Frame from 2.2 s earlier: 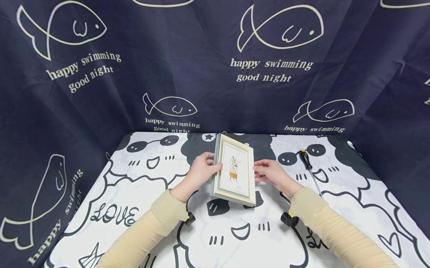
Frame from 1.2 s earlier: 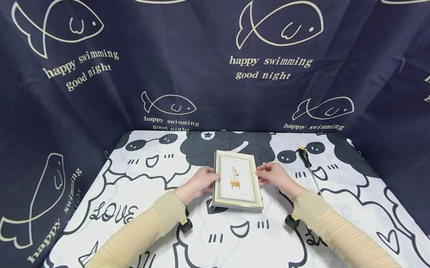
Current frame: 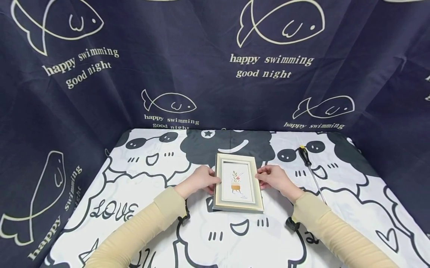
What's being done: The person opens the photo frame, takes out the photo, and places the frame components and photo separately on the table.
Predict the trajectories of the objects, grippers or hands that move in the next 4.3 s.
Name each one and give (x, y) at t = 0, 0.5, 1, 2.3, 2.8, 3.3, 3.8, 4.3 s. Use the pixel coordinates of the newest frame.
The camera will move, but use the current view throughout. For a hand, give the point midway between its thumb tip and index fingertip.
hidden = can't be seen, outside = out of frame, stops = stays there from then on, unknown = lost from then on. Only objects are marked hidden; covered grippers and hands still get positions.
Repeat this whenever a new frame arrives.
cream picture frame: (238, 183) (237, 183) (237, 183) (236, 183) (230, 177) (218, 173) (205, 166) (194, 163)
left hand: (224, 182) (223, 184) (222, 184) (221, 181) (215, 177) (204, 172) (192, 167) (181, 162)
right hand: (260, 175) (260, 175) (261, 179) (262, 185) (255, 180) (242, 174) (228, 168) (217, 164)

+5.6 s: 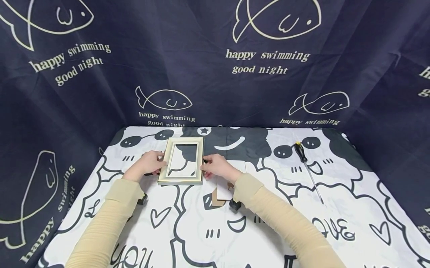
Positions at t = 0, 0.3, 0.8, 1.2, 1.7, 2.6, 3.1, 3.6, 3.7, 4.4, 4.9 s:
brown backing board: (216, 197) (216, 197) (216, 197) (216, 197) (216, 197) (216, 197) (217, 200) (220, 197) (220, 197) (231, 195) (231, 195)
left hand: (169, 159) (168, 154) (191, 158) (208, 169) (219, 178) (224, 180) stops
right hand: (205, 163) (210, 163) (229, 165) (245, 168) (256, 177) (253, 184) unknown

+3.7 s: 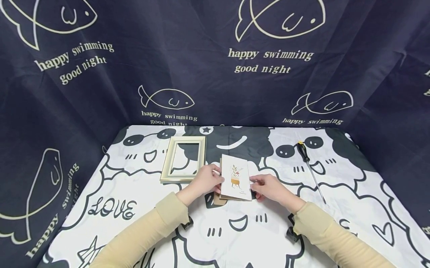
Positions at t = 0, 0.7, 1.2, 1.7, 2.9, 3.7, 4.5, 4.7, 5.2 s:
photo of a potted plant: (236, 177) (236, 176) (236, 177) (238, 177) (255, 182) (267, 175) (248, 155) (244, 151) (238, 150)
brown backing board: (222, 196) (235, 184) stops
left hand: (227, 177) (226, 177) (226, 179) (226, 179) (223, 181) (222, 182) (234, 157) (234, 155) (229, 151)
right hand: (254, 183) (257, 182) (254, 183) (255, 182) (272, 182) (283, 176) (266, 158) (262, 154) (255, 153)

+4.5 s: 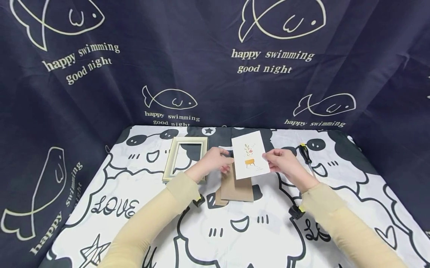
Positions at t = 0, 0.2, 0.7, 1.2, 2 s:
photo of a potted plant: (249, 155) (246, 151) (239, 151) (237, 154) (235, 159)
left hand: (236, 158) (235, 155) (231, 152) (228, 156) (226, 163)
right hand: (268, 159) (264, 155) (257, 154) (252, 159) (250, 164)

